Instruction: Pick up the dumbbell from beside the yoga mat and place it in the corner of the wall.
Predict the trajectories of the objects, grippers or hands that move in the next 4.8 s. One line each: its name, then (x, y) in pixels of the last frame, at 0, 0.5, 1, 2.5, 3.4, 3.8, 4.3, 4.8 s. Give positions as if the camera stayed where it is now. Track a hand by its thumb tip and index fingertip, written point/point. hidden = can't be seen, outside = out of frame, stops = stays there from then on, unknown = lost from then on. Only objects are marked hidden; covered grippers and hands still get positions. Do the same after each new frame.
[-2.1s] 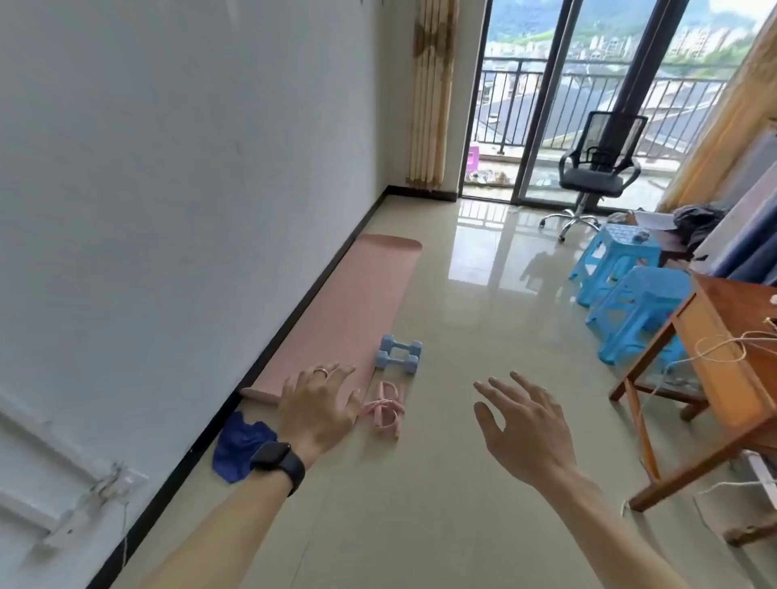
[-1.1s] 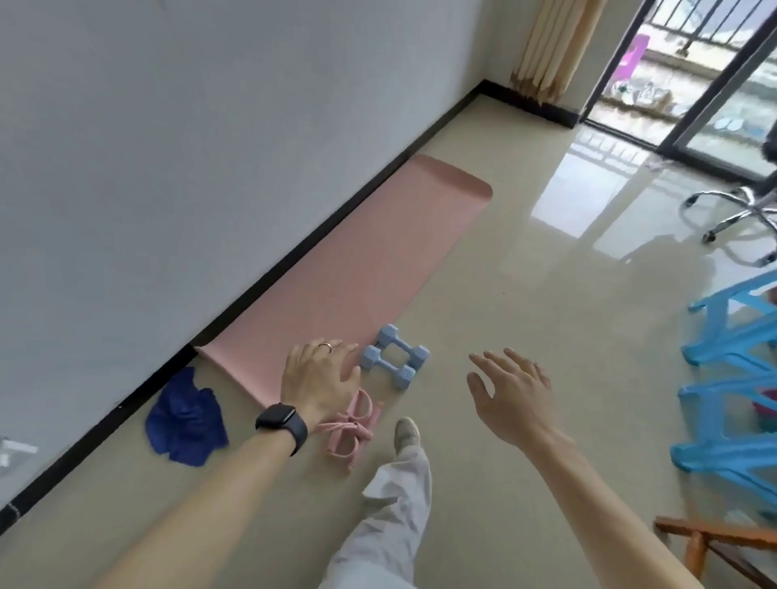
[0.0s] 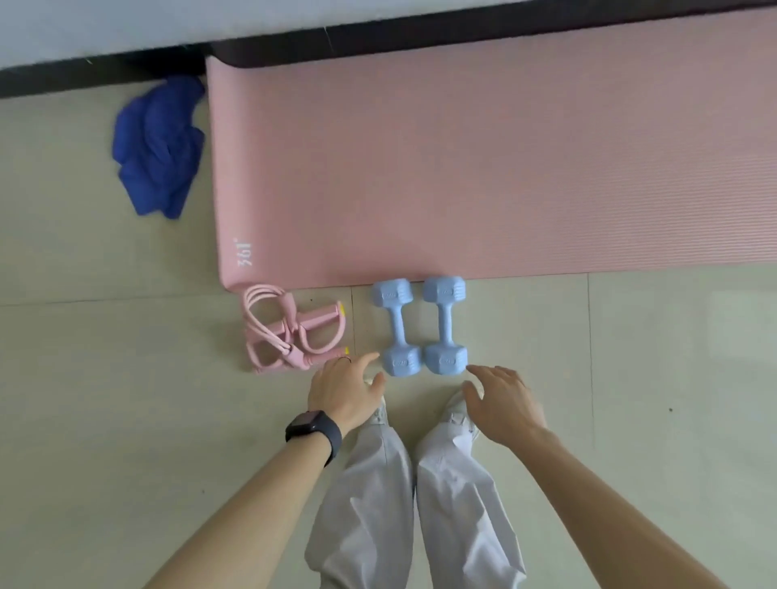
light blue dumbbell: (397, 327) (397, 325) (379, 360) hidden hidden hidden hidden outside
light blue dumbbell: (446, 324) (446, 322) (464, 361) hidden hidden hidden hidden outside
left hand: (380, 372)/(377, 351) (405, 322)/(396, 316) (394, 351)/(387, 353) unknown
right hand: (471, 381)/(470, 362) (434, 317)/(441, 315) (451, 348)/(456, 352) unknown

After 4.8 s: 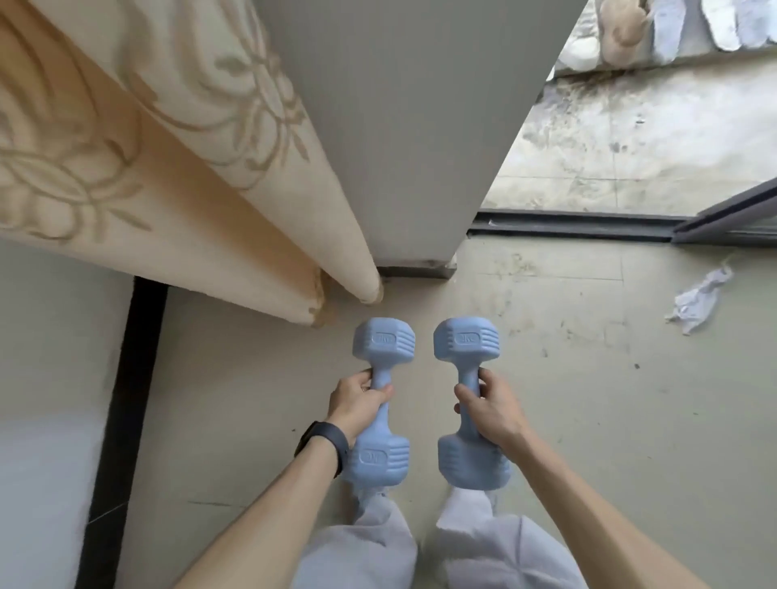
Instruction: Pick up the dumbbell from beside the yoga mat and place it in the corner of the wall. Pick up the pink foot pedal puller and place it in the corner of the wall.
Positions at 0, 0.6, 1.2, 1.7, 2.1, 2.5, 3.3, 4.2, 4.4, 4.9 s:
light blue dumbbell: (380, 401) (398, 335) (397, 321) (390, 321) (390, 321) (392, 322) (392, 322) hidden hidden hidden
light blue dumbbell: (470, 401) (439, 338) (437, 323) (430, 322) (430, 322) (433, 325) (433, 325) hidden hidden hidden
left hand: (392, 386)/(391, 385) (407, 327)/(405, 328) (401, 314)/(402, 316) (393, 313)/(393, 315) (394, 313)/(392, 313) (402, 366)/(397, 348) unknown
right hand: (459, 389)/(460, 391) (433, 331)/(433, 330) (430, 316)/(430, 315) (423, 313)/(424, 316) (422, 313)/(427, 317) (460, 347)/(457, 339) unknown

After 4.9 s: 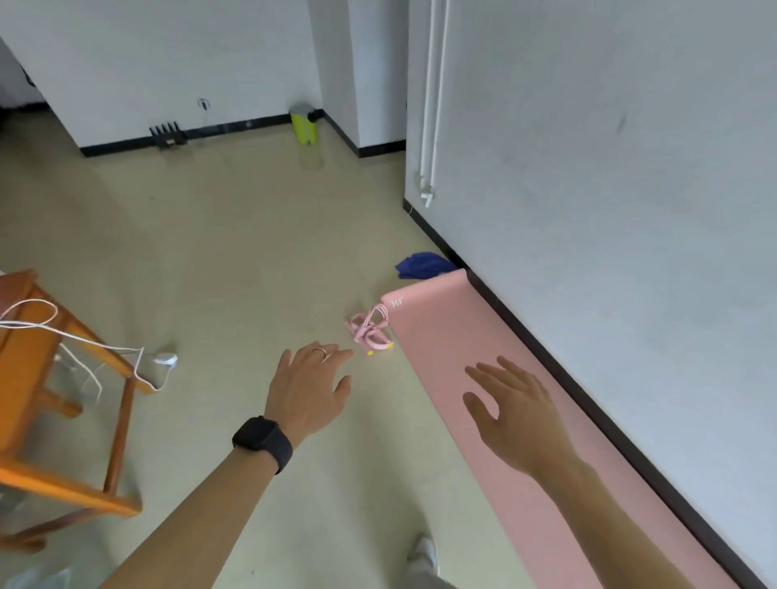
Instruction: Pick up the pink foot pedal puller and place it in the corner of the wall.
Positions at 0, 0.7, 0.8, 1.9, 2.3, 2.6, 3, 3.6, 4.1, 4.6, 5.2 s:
pink foot pedal puller: (370, 330) (370, 330) (370, 330) (370, 330) (370, 330) (370, 330) (368, 323) (370, 258) (398, 215) (395, 305) outside
left hand: (346, 373)/(350, 346) (283, 229)/(288, 218) (285, 221)/(291, 212) (338, 269)/(344, 272) (336, 311)/(351, 309) (340, 325)/(353, 327) (343, 314)/(355, 318) (345, 246)/(358, 247) (393, 205)/(403, 200) (418, 281)/(421, 276) (601, 503)/(640, 533)
right hand: (471, 395)/(468, 369) (362, 239)/(366, 239) (358, 230)/(364, 232) (365, 279)/(376, 282) (356, 326)/(370, 325) (357, 349)/(369, 341) (363, 341)/(367, 340) (354, 281)/(366, 277) (360, 239)/(379, 229) (336, 334)/(356, 328) outside

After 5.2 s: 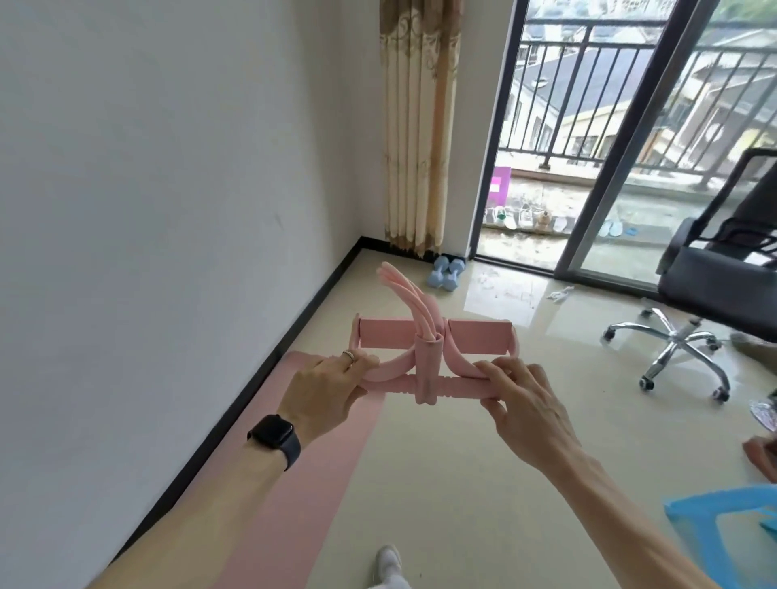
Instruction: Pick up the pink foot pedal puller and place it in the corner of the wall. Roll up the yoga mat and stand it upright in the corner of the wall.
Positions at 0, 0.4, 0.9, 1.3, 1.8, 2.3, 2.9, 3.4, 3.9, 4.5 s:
pink foot pedal puller: (430, 350) (443, 258) (438, 216) (418, 212) (400, 231) (404, 264) (411, 270) stops
left hand: (357, 394)/(370, 364) (387, 287)/(400, 264) (405, 238)/(412, 220) (391, 216)/(398, 210) (386, 228)/(388, 226) (390, 264)/(391, 261) (390, 277)/(395, 272) (391, 259)/(392, 255) (395, 185)/(393, 188) (387, 142)/(378, 143)
right hand: (486, 403)/(477, 364) (478, 289)/(474, 265) (467, 227)/(460, 214) (439, 217)/(434, 212) (416, 235)/(413, 238) (415, 270)/(414, 266) (420, 281)/(419, 274) (414, 260)/(415, 259) (417, 173)/(416, 174) (408, 126)/(400, 129)

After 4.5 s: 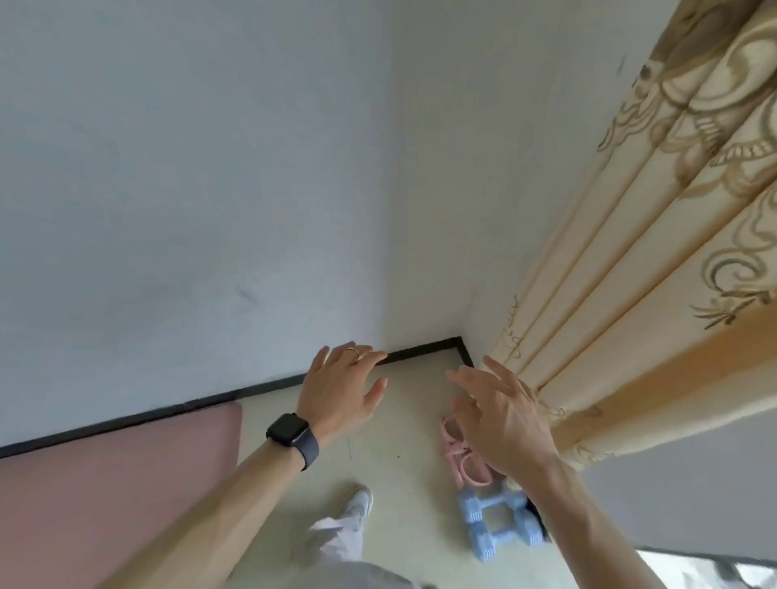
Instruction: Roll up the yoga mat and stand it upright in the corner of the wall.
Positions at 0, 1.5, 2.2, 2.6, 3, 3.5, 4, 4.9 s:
pink yoga mat: (103, 498) (103, 498) (103, 498) (103, 498) (103, 498) (103, 498) (103, 498) outside

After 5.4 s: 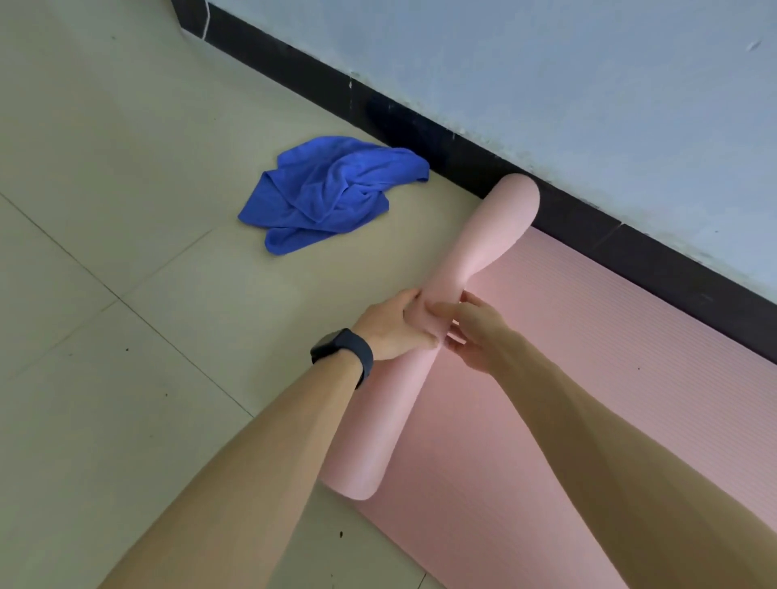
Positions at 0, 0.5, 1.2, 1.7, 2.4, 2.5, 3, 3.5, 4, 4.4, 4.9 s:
pink yoga mat: (437, 334) (440, 335) (469, 359) (494, 376) (549, 412) (564, 422) (585, 434) (636, 471) (704, 516) (776, 555) outside
left hand: (435, 339)/(419, 285) (440, 320)/(437, 295) (492, 342)/(471, 315) (507, 352)/(493, 321) (572, 405)/(538, 354) (590, 419)/(558, 364) (592, 404)/(561, 370) (643, 437)/(619, 395) (730, 522)/(712, 451) outside outside
right hand: (424, 312)/(432, 295) (450, 308)/(449, 310) (490, 320)/(497, 334) (531, 338)/(542, 352) (593, 385)/(595, 395) (608, 378)/(605, 395) (630, 407)/(628, 407) (671, 434)/(665, 445) (739, 486)/(759, 450) outside outside

